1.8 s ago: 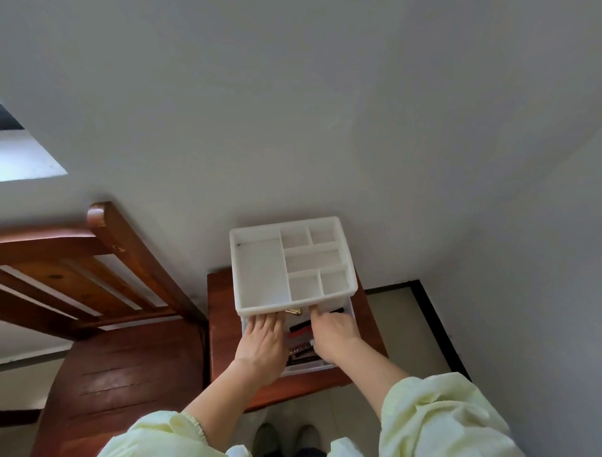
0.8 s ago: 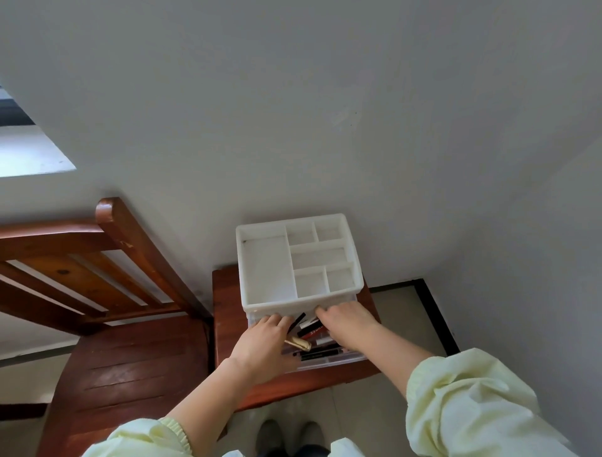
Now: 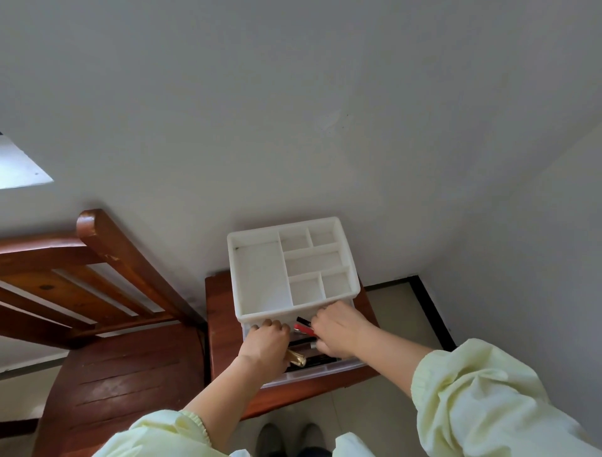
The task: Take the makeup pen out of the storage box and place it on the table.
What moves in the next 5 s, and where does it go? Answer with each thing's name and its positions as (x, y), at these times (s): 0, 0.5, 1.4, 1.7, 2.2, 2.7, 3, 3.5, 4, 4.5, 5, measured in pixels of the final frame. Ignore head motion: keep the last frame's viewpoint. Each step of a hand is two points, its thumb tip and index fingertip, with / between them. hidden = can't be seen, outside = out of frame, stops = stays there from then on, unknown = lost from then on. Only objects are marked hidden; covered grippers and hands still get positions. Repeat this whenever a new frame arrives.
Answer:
bunch of gold, black and brown makeup pens: (291, 355) (298, 339) (258, 348) (256, 353) (252, 361) (282, 388) (281, 360) (278, 336) (320, 301) outside hidden
bunch of red, black and silver makeup pencils: (309, 333) (329, 332) (309, 348) (310, 349) (327, 370) (344, 380) (342, 348) (336, 326) (399, 328) outside hidden
clear plastic drawer: (305, 354) (305, 354) (305, 354) (305, 354) (305, 354) (304, 345) (302, 329) (303, 319) (308, 342) (308, 342) hidden
left hand: (282, 350)/(283, 326) (298, 349)/(296, 335) (267, 364)/(263, 356) (283, 359)/(252, 366) (278, 376)/(253, 373) (286, 407)/(280, 406) (285, 374)/(276, 374) (278, 352)/(270, 350) (341, 273)/(337, 306) outside unknown
right hand: (314, 335)/(327, 324) (343, 331)/(346, 334) (328, 344)/(333, 342) (331, 336)/(327, 335) (347, 363)/(344, 353) (360, 378)/(349, 357) (360, 345)/(348, 328) (358, 323)/(343, 311) (375, 328)/(405, 350) outside unknown

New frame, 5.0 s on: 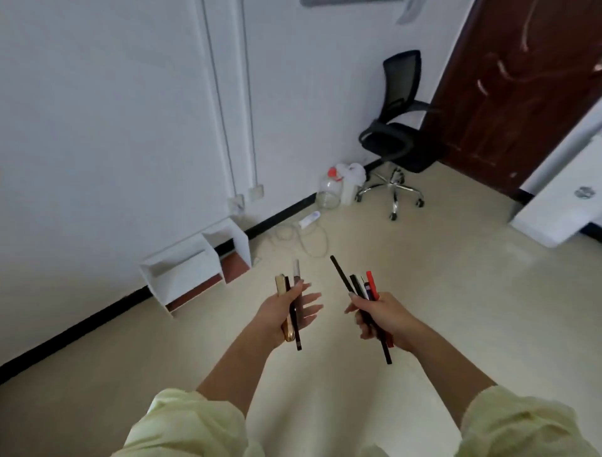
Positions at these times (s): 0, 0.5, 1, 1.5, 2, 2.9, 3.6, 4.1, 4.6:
bunch of gold, black and brown makeup pens: (290, 306) (514, 282) outside outside outside outside outside outside outside
bunch of red, black and silver makeup pencils: (368, 307) outside outside outside outside outside outside outside outside
left hand: (304, 284)/(312, 289) (537, 272)/(533, 280) outside outside outside outside outside outside outside
right hand: (349, 295)/(347, 314) (579, 296)/(564, 295) outside outside outside outside outside outside outside

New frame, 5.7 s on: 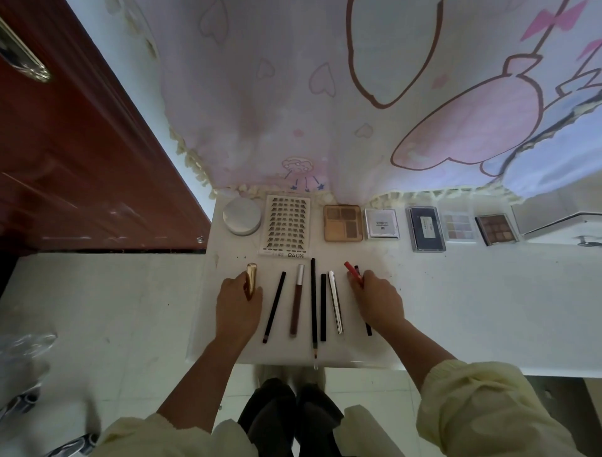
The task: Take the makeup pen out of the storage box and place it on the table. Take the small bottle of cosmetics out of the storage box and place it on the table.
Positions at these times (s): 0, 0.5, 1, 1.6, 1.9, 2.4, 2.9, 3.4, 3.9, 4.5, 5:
bunch of red, black and silver makeup pencils: (337, 302) (337, 302) (337, 303) (335, 304) (336, 303) (344, 286) (344, 286) hidden hidden hidden hidden
left hand: (257, 284)/(253, 288) (260, 288)/(247, 271) (257, 291)/(238, 276) (273, 303)/(262, 306) (272, 300)/(261, 299) (243, 340)/(235, 333) outside unknown
right hand: (350, 272)/(361, 288) (368, 268)/(375, 287) (361, 278)/(375, 284) (347, 291)/(354, 300) (347, 289)/(352, 292) (302, 321)/(308, 321) outside unknown

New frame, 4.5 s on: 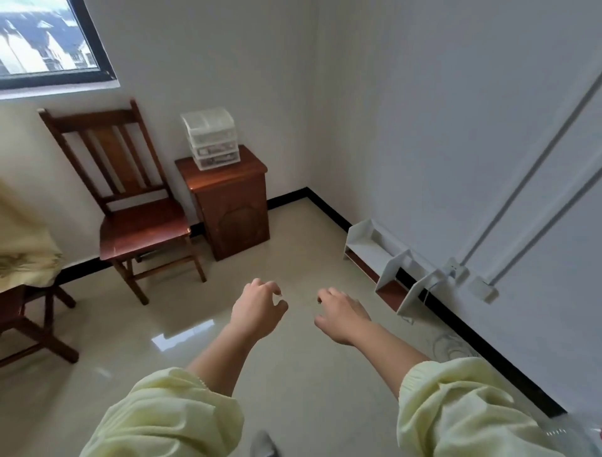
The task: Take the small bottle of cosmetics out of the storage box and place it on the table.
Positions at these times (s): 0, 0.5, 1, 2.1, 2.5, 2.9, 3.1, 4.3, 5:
left hand: (284, 296)/(279, 287) (232, 193)/(231, 194) (215, 145)/(213, 143) (196, 136)/(188, 141) (196, 134)/(189, 139) (197, 144)/(190, 149) (196, 149)/(194, 156) (205, 153)/(206, 153) (204, 156)/(207, 158)
right hand: (318, 310)/(320, 301) (260, 195)/(264, 193) (236, 147)/(239, 145) (216, 146)/(215, 147) (215, 144)/(213, 143) (219, 143)/(216, 149) (220, 146)/(216, 150) (215, 148)/(215, 143) (219, 149)/(218, 151)

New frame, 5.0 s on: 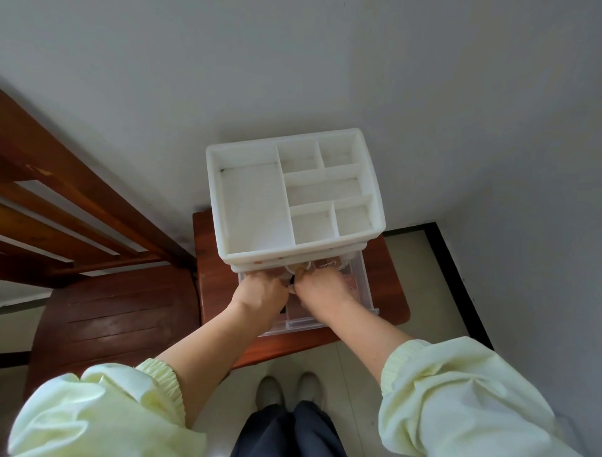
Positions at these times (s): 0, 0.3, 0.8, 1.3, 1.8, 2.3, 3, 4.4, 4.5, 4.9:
small white bottle with black cap: (284, 302) (285, 298) (342, 295) outside hidden hidden hidden hidden hidden hidden
small white bottle with black cap: (296, 312) (305, 307) (325, 297) outside outside hidden hidden hidden hidden hidden
small beige bottle with black cap: (293, 280) (307, 282) (404, 332) outside hidden hidden hidden hidden hidden hidden
slim pink cosmetic tube: (293, 289) (299, 291) (426, 298) outside hidden hidden hidden hidden hidden hidden
left hand: (265, 297)/(272, 289) (263, 303)/(275, 285) (363, 294)/(366, 295) outside unknown
right hand: (313, 281)/(306, 272) (310, 290)/(315, 272) (400, 315)/(395, 320) outside unknown

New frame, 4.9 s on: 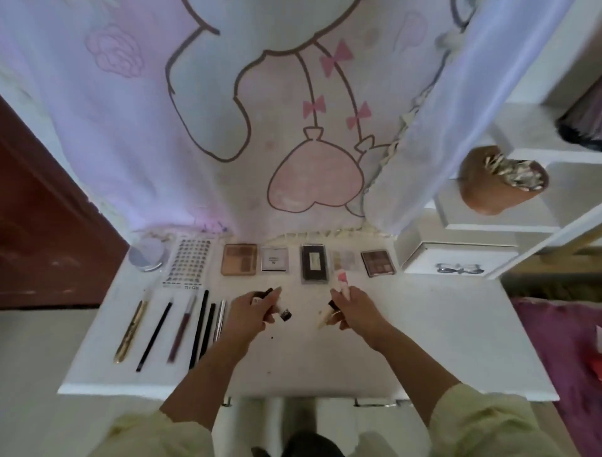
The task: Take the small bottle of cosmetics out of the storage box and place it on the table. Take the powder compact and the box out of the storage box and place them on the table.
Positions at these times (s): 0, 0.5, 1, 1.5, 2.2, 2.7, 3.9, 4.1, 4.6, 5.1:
small white bottle with black cap: (278, 308) (274, 279) stops
small white bottle with black cap: (261, 300) (266, 285) (268, 284) (262, 284) (260, 304) (268, 300) (273, 305) (274, 305) (278, 301) (278, 301)
small beige bottle with black cap: (329, 312) (300, 280) hidden hidden (298, 282) stops
slim pink cosmetic tube: (344, 285) (297, 272) (290, 272) (292, 270) (316, 280) (302, 301) stops
left hand: (279, 290)/(276, 306) (285, 282)/(277, 281) (283, 284)/(280, 283) (279, 285)/(276, 280) (264, 295)/(273, 296) (280, 304)/(274, 300) (283, 309)/(278, 296) (280, 311)/(275, 297) (247, 308)/(249, 291) (176, 429)/(182, 400)
right hand: (332, 289)/(332, 302) (298, 276)/(294, 271) (293, 273)/(283, 264) (296, 273)/(294, 272) (315, 272)/(311, 289) (293, 301)/(298, 303) (293, 303)/(297, 306) (293, 303)/(297, 303) (293, 293)/(304, 278) (235, 389)/(230, 369)

